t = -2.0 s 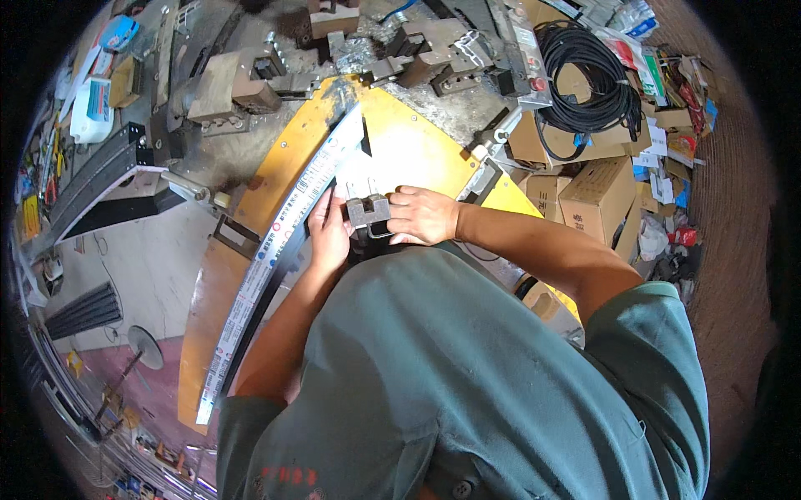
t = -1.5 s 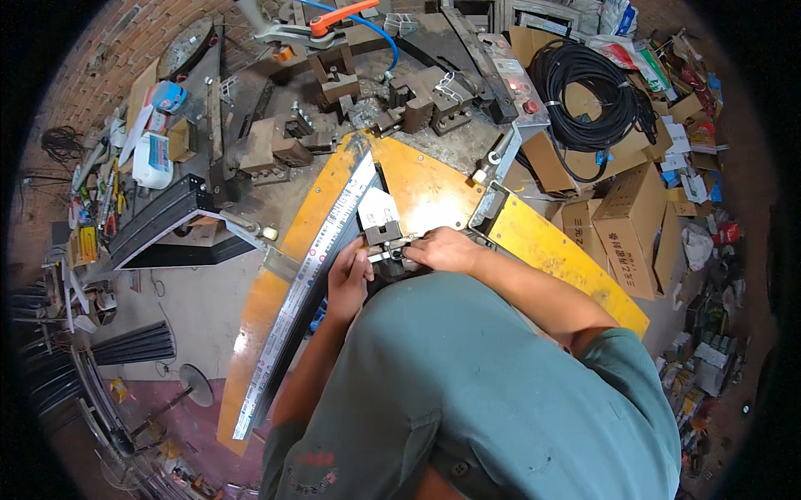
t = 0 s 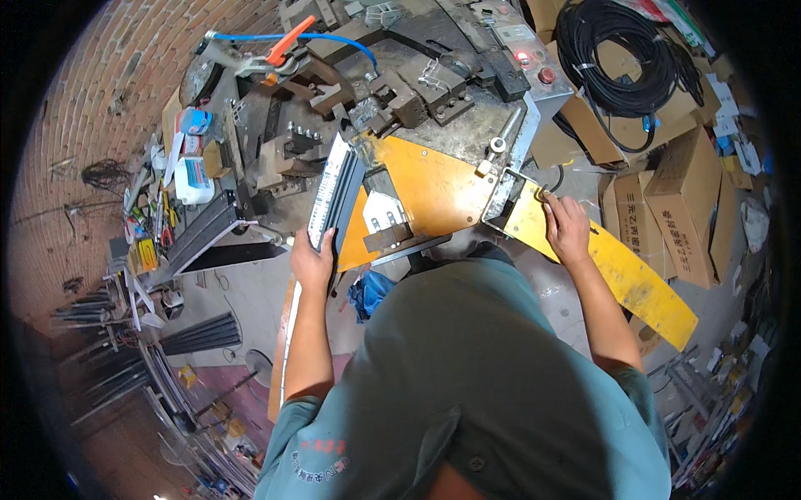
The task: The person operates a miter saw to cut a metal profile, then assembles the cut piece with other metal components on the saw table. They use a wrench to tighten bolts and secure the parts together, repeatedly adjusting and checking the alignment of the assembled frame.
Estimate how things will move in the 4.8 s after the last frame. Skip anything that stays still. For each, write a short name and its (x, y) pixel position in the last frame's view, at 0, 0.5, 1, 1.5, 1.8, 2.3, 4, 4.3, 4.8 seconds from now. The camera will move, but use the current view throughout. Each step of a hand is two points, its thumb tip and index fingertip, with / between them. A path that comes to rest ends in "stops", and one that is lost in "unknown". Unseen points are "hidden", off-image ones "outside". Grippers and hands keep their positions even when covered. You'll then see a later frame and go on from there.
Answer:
long dark aluminium profile with white printed film: (312, 256) (299, 346) (294, 362) (286, 357) (289, 339) (289, 351) (287, 343) stops
black L-shaped hex key: (554, 204) (556, 210) (567, 224) (568, 226) (565, 225) (571, 236) stops
left hand: (330, 232)/(309, 226) (315, 295)/(295, 290) (307, 310)/(291, 305) (303, 316)/(286, 308) (302, 315)/(284, 305) (303, 319)/(277, 314) (211, 69)/(215, 78) (207, 103)/(205, 102) (266, 244)/(258, 239)
right hand: (548, 208)/(549, 196) (553, 200)/(552, 189) (571, 217)/(565, 205) (576, 223)/(570, 206) (571, 214)/(575, 198) (546, 88)/(543, 73) (625, 242)/(636, 237) (626, 241)/(632, 237) (628, 195)/(630, 195)

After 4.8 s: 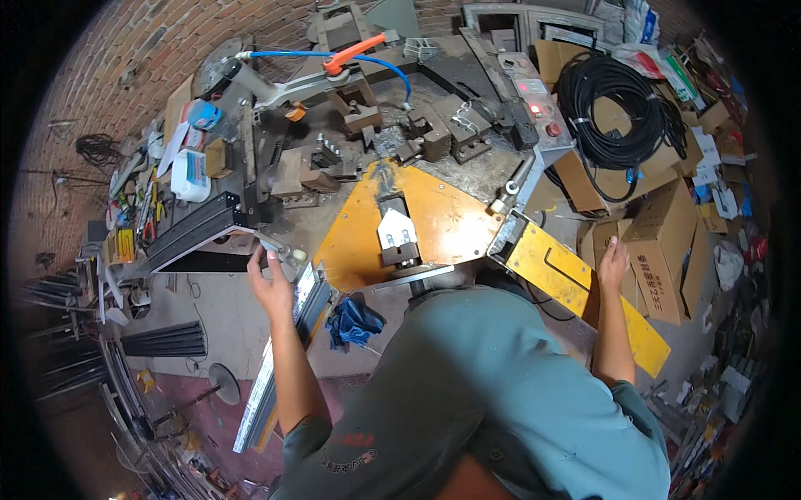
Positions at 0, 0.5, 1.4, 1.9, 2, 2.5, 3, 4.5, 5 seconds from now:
silver aluminium corner connector: (463, 117) (463, 117) (465, 116) (478, 144) (473, 182) (583, 154) (552, 148) (530, 173) (414, 188)
left hand: (271, 253)/(261, 246) (279, 265)/(265, 265) (285, 274)/(283, 279) (290, 274)/(287, 276) (291, 274)/(288, 275) (291, 273)/(288, 275) (289, 274)/(286, 277) (298, 271)/(298, 272) (312, 256)/(309, 252)
right hand: (612, 240)/(612, 240) (588, 181)/(592, 174) (482, 121)/(468, 106) (494, 145)/(491, 132) (491, 180)/(485, 166) (575, 161)/(579, 150) (556, 159)/(557, 151) (540, 179)/(540, 166) (421, 194)/(430, 182)

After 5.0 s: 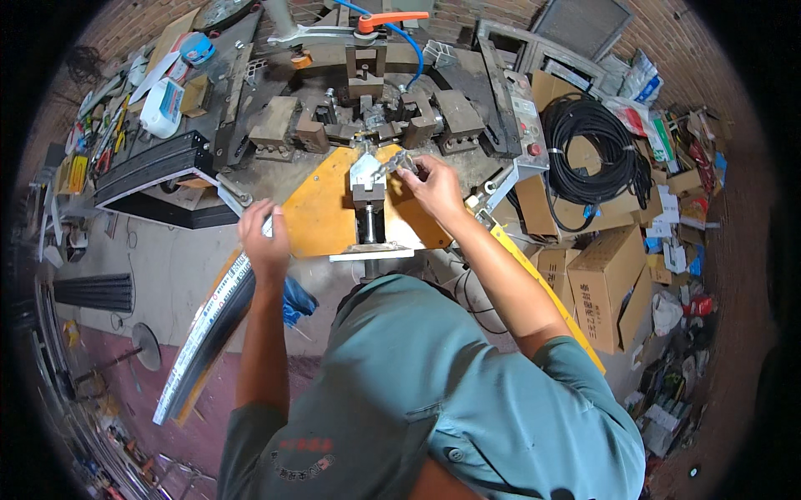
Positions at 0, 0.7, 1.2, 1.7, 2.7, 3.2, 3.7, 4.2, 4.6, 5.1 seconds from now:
silver aluminium corner connector: (397, 165) (402, 189) (404, 186) (405, 185) (407, 186) (405, 186) (406, 186) stops
left hand: (276, 211)/(272, 206) (362, 161)/(365, 156) (355, 152)/(362, 153) (359, 149)/(365, 148) (365, 156)/(366, 153) (368, 152)/(366, 151) (361, 153)/(365, 151) (361, 151)/(375, 154) (366, 152)/(373, 153) (359, 145)/(365, 142)
right hand: (401, 173)/(412, 164) (410, 196)/(416, 189) (411, 193)/(418, 186) (411, 192)/(418, 184) (412, 193)/(419, 187) stops

